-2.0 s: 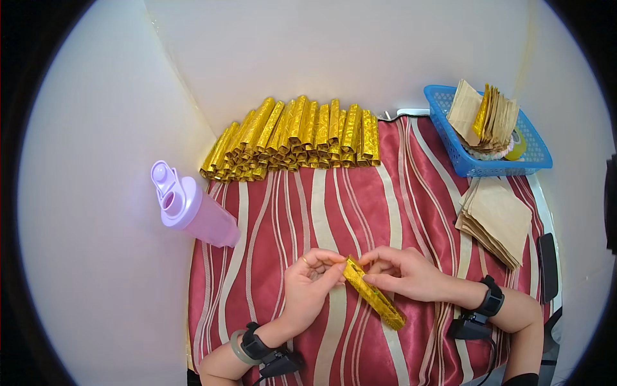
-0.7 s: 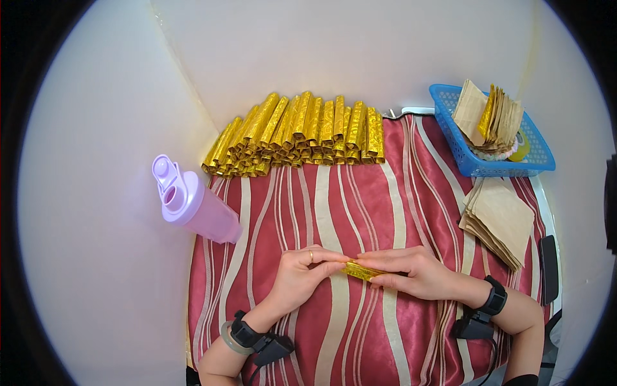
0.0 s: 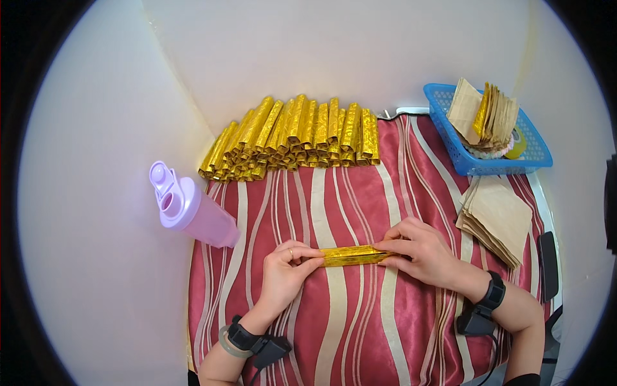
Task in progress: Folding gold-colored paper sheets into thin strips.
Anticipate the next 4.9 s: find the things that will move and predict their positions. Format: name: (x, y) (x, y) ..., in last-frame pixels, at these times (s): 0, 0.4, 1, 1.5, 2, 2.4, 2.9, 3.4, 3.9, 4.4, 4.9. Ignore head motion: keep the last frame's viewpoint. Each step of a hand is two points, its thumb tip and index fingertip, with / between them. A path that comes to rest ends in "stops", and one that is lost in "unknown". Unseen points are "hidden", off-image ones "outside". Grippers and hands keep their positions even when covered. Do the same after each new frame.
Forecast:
folded gold paper strip: (353, 255) (354, 256) (352, 256) (350, 257) (350, 257) (349, 257) (351, 252) (372, 292) (349, 330) (349, 334) (353, 345)
left hand: (319, 261)/(320, 250) (333, 271)/(341, 258) (331, 271)/(344, 262) (333, 272)/(344, 259) (322, 273)/(324, 265) (322, 274)/(322, 262) (320, 260)/(321, 251) (331, 272)/(332, 268) (354, 294)/(360, 286) (354, 297)/(359, 290) (357, 308)/(365, 301)
right hand: (386, 264)/(379, 247) (383, 264)/(377, 250) (394, 266)/(379, 253) (388, 268)/(371, 257) (390, 265)/(374, 252) (391, 266)/(375, 254) (389, 261)/(376, 252) (380, 276)/(371, 260) (372, 298)/(372, 294) (373, 306)/(376, 300) (373, 316)/(377, 309)

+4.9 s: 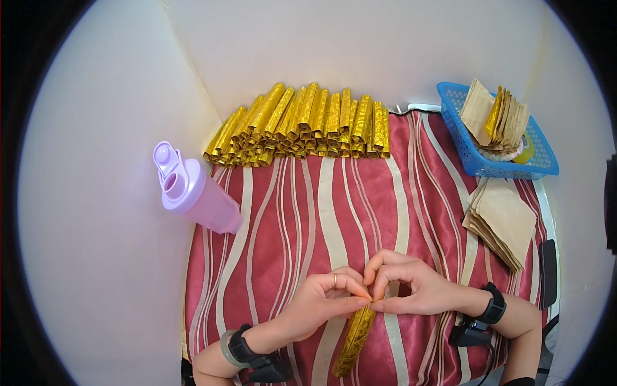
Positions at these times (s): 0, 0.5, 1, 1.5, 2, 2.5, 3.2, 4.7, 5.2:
folded gold paper strip: (355, 340) (349, 313) (349, 318) (349, 322) (359, 288) (362, 272) (355, 254) hidden hidden
left hand: (361, 302)/(368, 295) (354, 283)/(365, 267) (357, 289)/(367, 273) (359, 288)/(365, 265) (365, 298)/(364, 260) (352, 283)/(360, 253) (320, 260)/(318, 244) (336, 226)/(340, 201) (355, 254)/(360, 214)
right hand: (376, 311)/(380, 304) (379, 289)/(383, 282) (378, 295)/(382, 290) (374, 295)/(376, 288) (379, 272)/(381, 260) (383, 258)/(381, 250) (390, 241)/(388, 225) (452, 220)/(463, 202) (477, 240)/(478, 233)

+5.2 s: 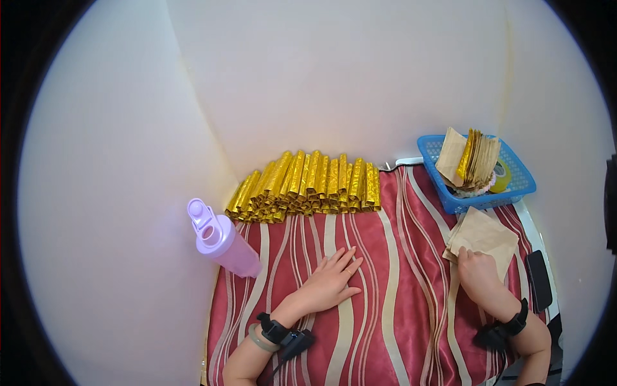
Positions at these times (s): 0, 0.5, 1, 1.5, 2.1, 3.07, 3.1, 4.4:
gold paper sheet with tan back: (485, 241) (397, 259) (373, 273) (369, 273) (365, 268) stops
left hand: (357, 291)/(359, 258) (368, 301)/(372, 274) (350, 315)/(348, 308) (357, 317)/(356, 305) (351, 304)/(347, 301) (336, 301)/(333, 296) (336, 302)/(333, 297) (333, 307)/(348, 299)
right hand: (464, 267)/(465, 260) (386, 298)/(385, 293) (403, 304)/(392, 287) (405, 304)/(394, 293) (396, 292)/(392, 283) (393, 282)/(395, 275) (393, 282)/(395, 276) (401, 278)/(402, 264)

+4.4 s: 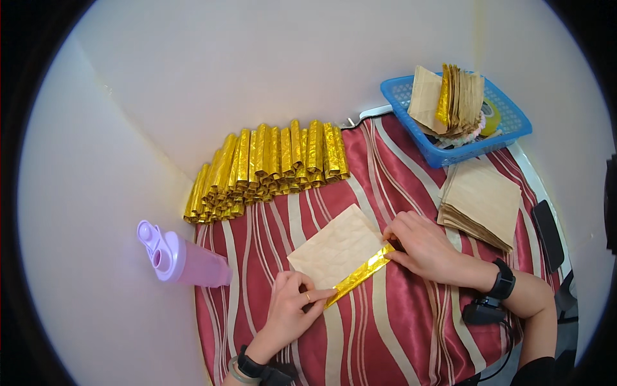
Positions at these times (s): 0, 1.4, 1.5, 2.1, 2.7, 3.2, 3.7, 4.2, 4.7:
left hand: (319, 300)/(333, 290) (329, 299)/(328, 282) (328, 299)/(328, 282) (327, 301)/(328, 283) (326, 301)/(329, 286) (329, 302)/(359, 285) (321, 309)/(348, 292) (297, 321)/(334, 305) (321, 316)/(344, 296)
right hand: (390, 255)/(388, 239) (366, 341)/(334, 299) (367, 342)/(336, 297) (405, 312)/(394, 248) (380, 338)/(353, 284) (398, 321)/(373, 267) (383, 327)/(362, 278) (397, 299)/(379, 256) (385, 309)/(364, 256)

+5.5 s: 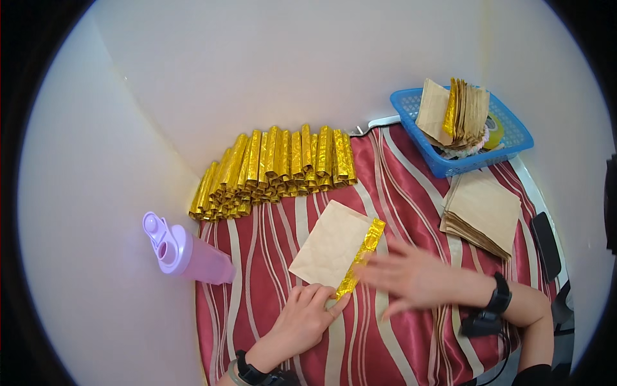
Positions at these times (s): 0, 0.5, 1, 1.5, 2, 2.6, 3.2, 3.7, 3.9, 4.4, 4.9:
gold paper sheet with tan back: (337, 249) (335, 250) (340, 240) (361, 278) (369, 320) (358, 307) (361, 283) (356, 282) (354, 278) stops
left hand: (321, 316)/(348, 298) (322, 316)/(347, 297) (314, 306)/(330, 289) (324, 299)/(319, 272) (338, 311)/(349, 291) (328, 300)/(343, 286) (328, 298)/(335, 284) (353, 330)/(344, 306) (349, 322)/(343, 306) (341, 309)/(329, 307) (341, 307)/(333, 277)
right hand: (380, 318)/(363, 272) (388, 282)/(380, 232) (389, 290)/(377, 254) (374, 357)/(351, 341) (382, 300)/(365, 278) (382, 295)/(361, 269) (388, 271)/(370, 250) (396, 300)/(384, 274) (392, 289)/(385, 273) (386, 286)/(374, 260) (382, 282)/(361, 253)

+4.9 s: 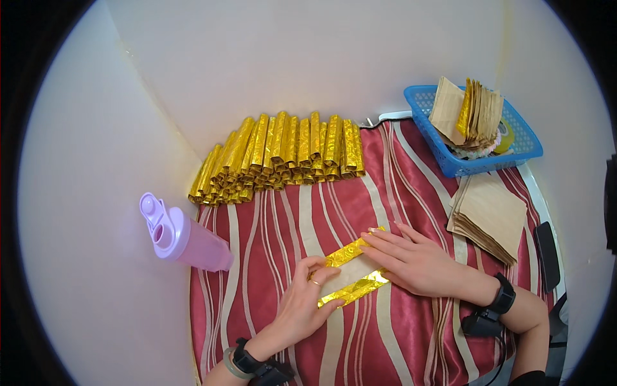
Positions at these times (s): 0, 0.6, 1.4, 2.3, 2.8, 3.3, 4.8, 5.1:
gold paper sheet with tan back: (353, 269) (355, 269) (367, 281) (364, 274) (361, 275) (359, 275) (360, 267) (354, 239)
left hand: (341, 302)/(336, 270) (339, 302)/(340, 268) (339, 304)/(352, 290) (343, 306)/(346, 296) (346, 311)/(342, 295) (348, 323)/(345, 313) (338, 316)/(351, 312) (315, 283)/(326, 272)
right hand: (385, 279)/(366, 248) (385, 275)/(380, 239) (396, 244)/(383, 220) (388, 278)/(376, 253) (388, 293)/(368, 257) (395, 314)/(392, 299) (403, 308)/(389, 307) (382, 315)/(369, 301)

